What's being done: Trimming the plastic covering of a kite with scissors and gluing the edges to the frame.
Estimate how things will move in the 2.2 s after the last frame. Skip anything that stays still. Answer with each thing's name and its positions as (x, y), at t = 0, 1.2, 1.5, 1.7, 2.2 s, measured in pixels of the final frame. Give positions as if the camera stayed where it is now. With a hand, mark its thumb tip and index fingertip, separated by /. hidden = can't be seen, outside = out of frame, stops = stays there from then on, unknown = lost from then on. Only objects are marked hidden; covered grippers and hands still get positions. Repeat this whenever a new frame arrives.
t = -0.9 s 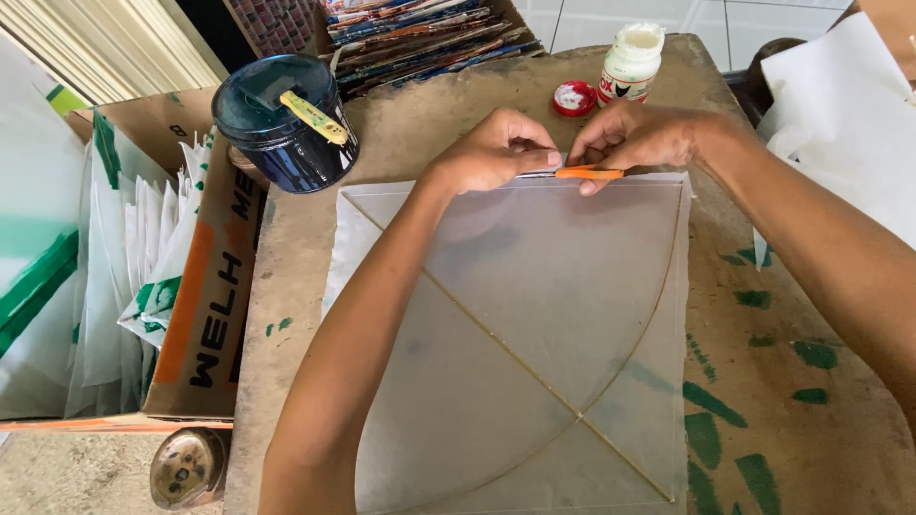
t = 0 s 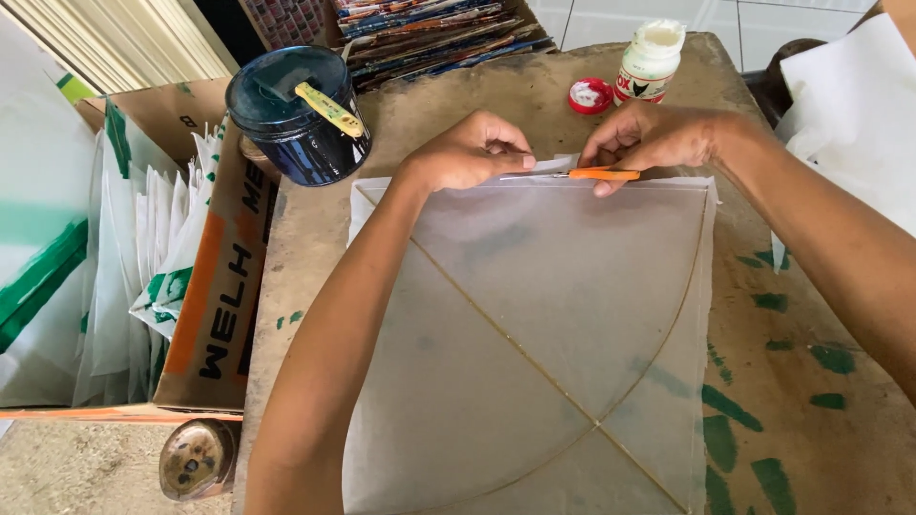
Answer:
orange-handled scissors: (587, 175) (568, 175) (564, 173) (559, 175) (553, 176)
right hand: (596, 201)/(577, 180) (577, 201)/(562, 183) (570, 200)/(558, 184) (564, 201)/(552, 185) (558, 199)/(553, 186)

